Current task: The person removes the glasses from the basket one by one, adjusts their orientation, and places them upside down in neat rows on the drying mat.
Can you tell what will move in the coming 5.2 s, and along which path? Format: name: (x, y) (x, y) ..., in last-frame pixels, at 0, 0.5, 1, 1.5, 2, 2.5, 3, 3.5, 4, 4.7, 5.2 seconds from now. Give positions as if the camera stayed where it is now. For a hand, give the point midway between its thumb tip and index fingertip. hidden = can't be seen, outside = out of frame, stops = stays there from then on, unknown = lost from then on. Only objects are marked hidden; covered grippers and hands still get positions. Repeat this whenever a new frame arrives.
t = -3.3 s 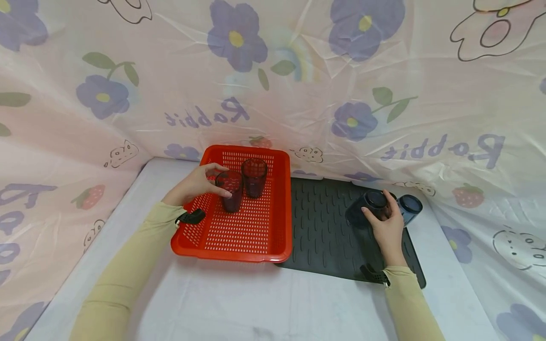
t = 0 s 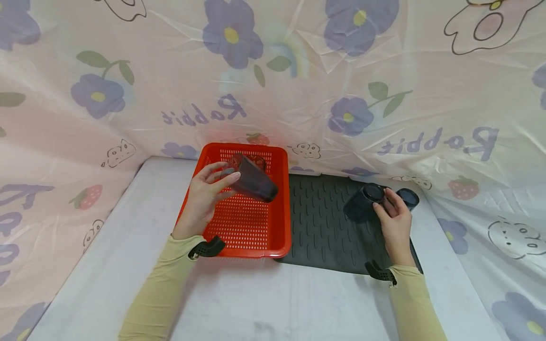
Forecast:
dark translucent drinking glass: (253, 180) (266, 179) (275, 180) (281, 171) (285, 168) (289, 171) (293, 173) (297, 175) (302, 174) (316, 171) (326, 176)
left hand: (232, 167) (245, 169) (257, 170) (262, 160) (270, 158) (275, 162) (279, 163) (281, 166) (281, 166) (274, 163) (262, 160)
right hand: (384, 197) (387, 195) (391, 192) (376, 180) (337, 174) (317, 170) (311, 173) (316, 175) (322, 172) (340, 171) (351, 174)

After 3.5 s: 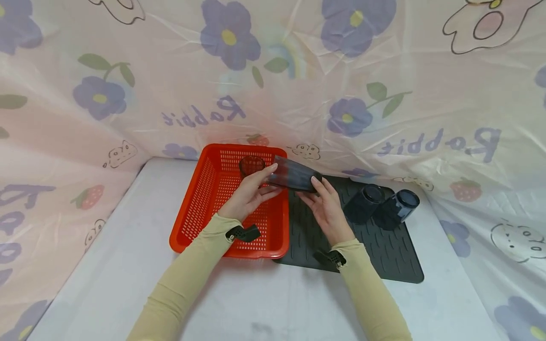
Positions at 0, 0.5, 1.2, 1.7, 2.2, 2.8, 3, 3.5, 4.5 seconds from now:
dark translucent drinking glass: (295, 176) (300, 175) (315, 172) (325, 177) (333, 178) (337, 178) (339, 179) (337, 183) (335, 191)
left hand: (279, 167) (279, 167) (272, 164) (260, 161) (248, 158) (233, 158) (229, 155) (224, 148) (230, 147)
right hand: (314, 176) (321, 173) (339, 172) (350, 175) (356, 176) (360, 177) (361, 176) (362, 176) (351, 182)

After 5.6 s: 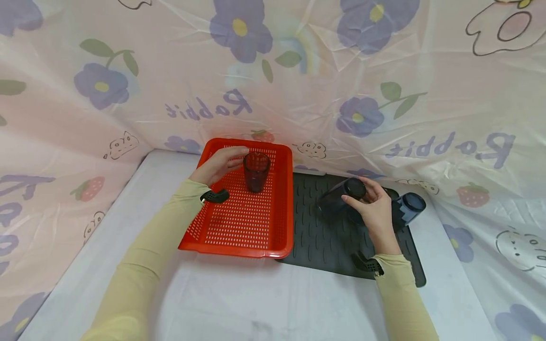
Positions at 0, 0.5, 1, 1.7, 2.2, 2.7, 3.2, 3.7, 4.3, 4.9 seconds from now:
dark translucent drinking glass: (256, 171) (256, 171) (256, 171) (256, 171) (256, 172) (255, 172) (253, 180) (248, 192) (245, 197) (242, 196)
left hand: (248, 150) (252, 152) (254, 154) (258, 160) (258, 162) (257, 163) (254, 171) (250, 183) (246, 190) (241, 186)

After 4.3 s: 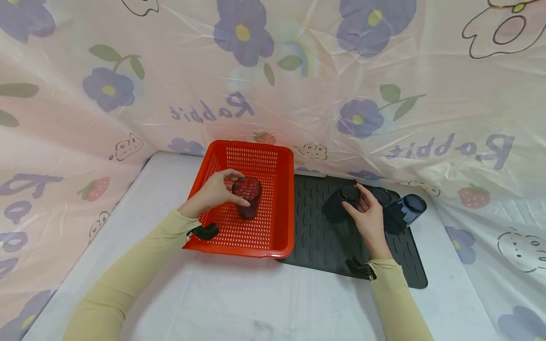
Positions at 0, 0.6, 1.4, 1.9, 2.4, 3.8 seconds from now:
dark translucent drinking glass: (247, 197) (244, 196) (249, 183) (256, 175) (270, 175) (302, 182)
left hand: (248, 190) (243, 187) (242, 174) (247, 167) (258, 168) (287, 174)

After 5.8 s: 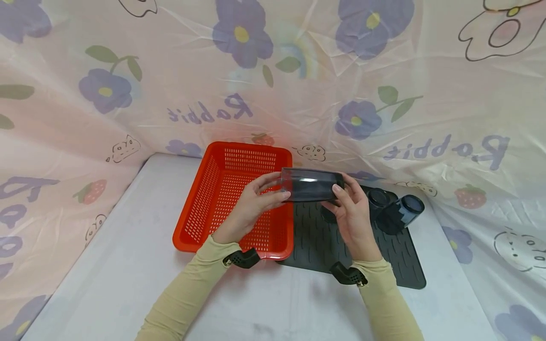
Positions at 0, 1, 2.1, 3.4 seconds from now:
dark translucent drinking glass: (312, 186) (326, 187) (318, 196) (311, 201)
left hand: (286, 183) (252, 177) (236, 167) (238, 167)
right hand: (339, 179) (351, 179) (331, 187) (319, 189)

